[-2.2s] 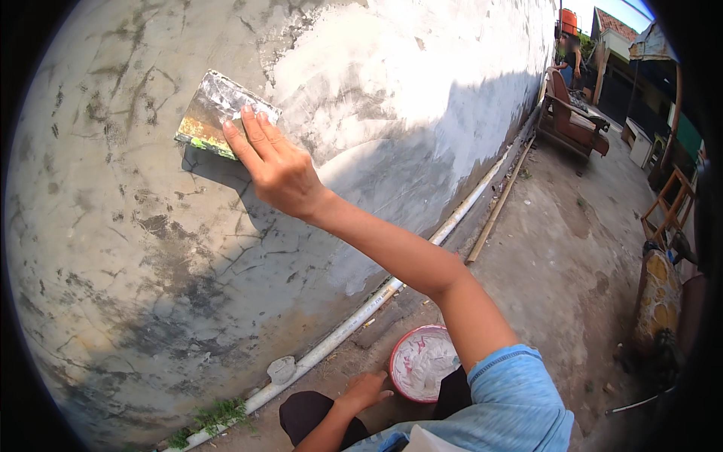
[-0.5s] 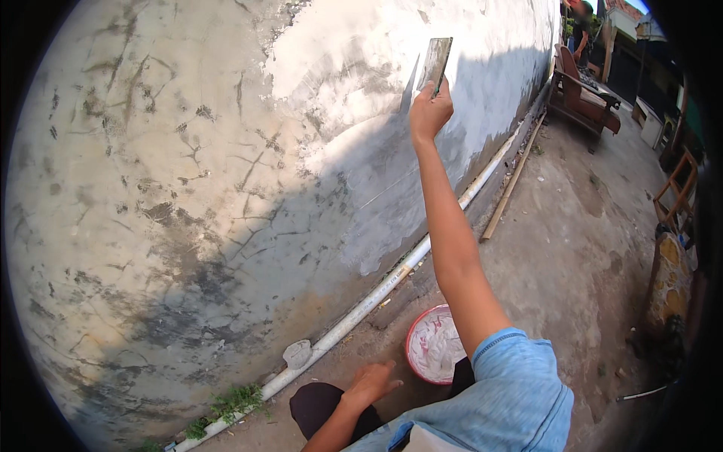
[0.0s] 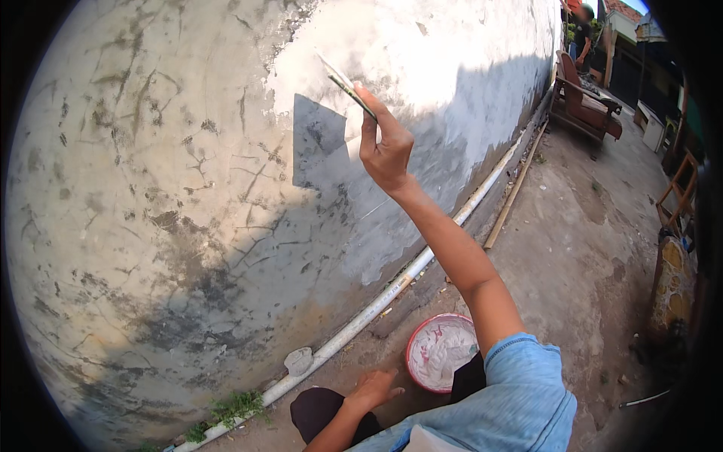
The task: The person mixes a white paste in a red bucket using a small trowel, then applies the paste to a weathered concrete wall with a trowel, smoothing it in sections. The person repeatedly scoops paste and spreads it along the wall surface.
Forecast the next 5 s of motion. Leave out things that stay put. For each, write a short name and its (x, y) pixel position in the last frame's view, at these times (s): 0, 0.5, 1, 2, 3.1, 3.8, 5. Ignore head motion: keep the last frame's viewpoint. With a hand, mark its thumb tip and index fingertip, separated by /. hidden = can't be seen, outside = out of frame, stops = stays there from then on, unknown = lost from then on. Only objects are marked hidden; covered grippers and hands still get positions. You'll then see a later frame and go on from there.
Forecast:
flat rectangular metal scraper: (348, 88) (358, 104) (331, 111) (290, 210) (335, 201) (279, 301) (394, 201)
left hand: (403, 390)/(393, 374) (404, 389)/(396, 373) (402, 389)/(394, 372) (404, 389)/(395, 373) (414, 411)/(414, 392) (408, 422)/(408, 408) (392, 432)/(394, 416)
right hand: (364, 120)/(356, 94) (372, 131)/(371, 113) (331, 148)/(335, 119) (328, 214)/(313, 199) (353, 219)/(346, 198) (313, 303)/(293, 293) (394, 225)/(398, 204)

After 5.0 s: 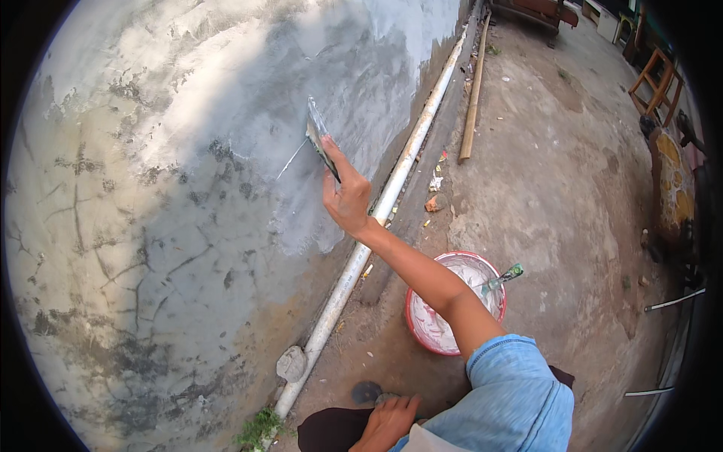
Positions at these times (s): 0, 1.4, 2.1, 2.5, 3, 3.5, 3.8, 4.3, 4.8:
flat rectangular metal scraper: (321, 138) (319, 222) (352, 207) (339, 197) (280, 94) (371, 34) (229, 261) (317, 125) (359, 319)
left hand: (420, 418)/(415, 398) (418, 418)/(424, 395) (420, 416)/(419, 396) (415, 415)/(410, 392) (419, 406)/(408, 383) (422, 403)/(411, 378) (428, 405)/(419, 379) (427, 410)/(420, 386) (402, 405)/(387, 391)
right hand: (332, 170)/(327, 141) (336, 242)/(332, 215) (354, 227)/(352, 203) (349, 210)/(352, 187) (304, 130)/(292, 91) (375, 63)/(376, 37) (276, 252)/(238, 239) (323, 158)/(322, 122) (375, 320)/(357, 312)

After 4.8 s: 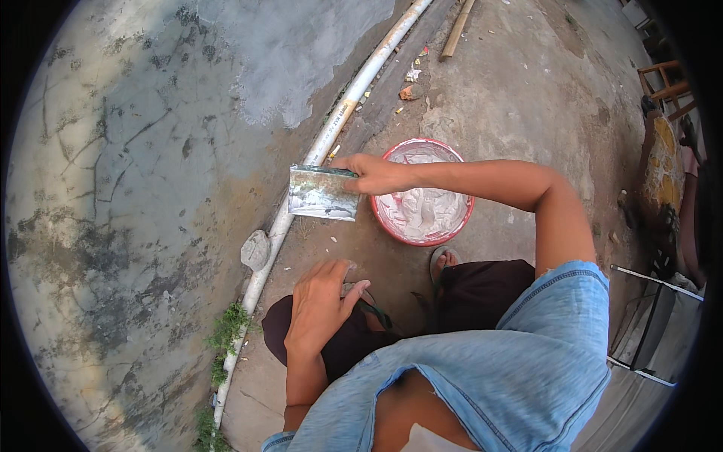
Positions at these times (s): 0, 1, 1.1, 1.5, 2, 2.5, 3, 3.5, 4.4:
flat rectangular metal scraper: (324, 192) (329, 195) (348, 204) (367, 211) (374, 199) (381, 203) (377, 203) (369, 207) (364, 210)
small green-handled trowel: (463, 181) (454, 193) (454, 195) (468, 175) (460, 211) (455, 239) (454, 216) (453, 196) (473, 199)
left hand: (363, 286)/(348, 269) (319, 190)/(329, 189) (337, 199)/(348, 198) (358, 204)/(372, 206) (362, 192)/(379, 191) (368, 196)/(385, 198) (365, 199)/(385, 200) (360, 201)/(376, 201) (355, 204)/(370, 205)
right hand: (340, 193)/(323, 185) (462, 197)/(469, 186) (460, 202)/(468, 192) (480, 189)/(485, 181) (474, 220)/(478, 213) (462, 246)/(466, 242) (469, 225)/(467, 232) (467, 204)/(469, 208) (476, 199)/(475, 206)

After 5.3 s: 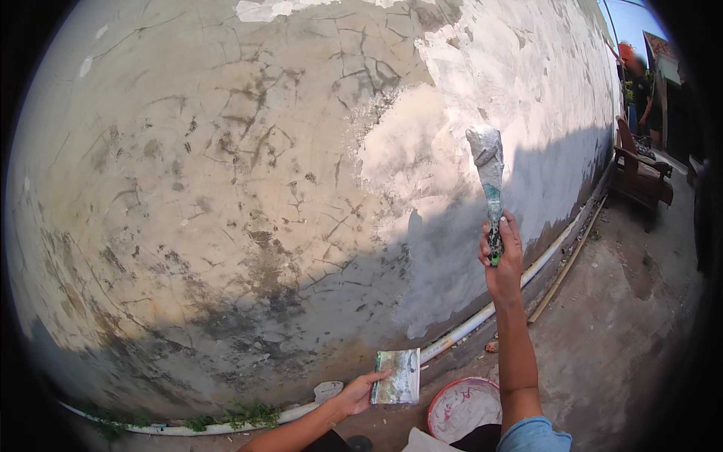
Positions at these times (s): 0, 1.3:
small green-handled trowel: (493, 194) (409, 81)
right hand: (503, 218)/(494, 207) (419, 107)/(418, 89)

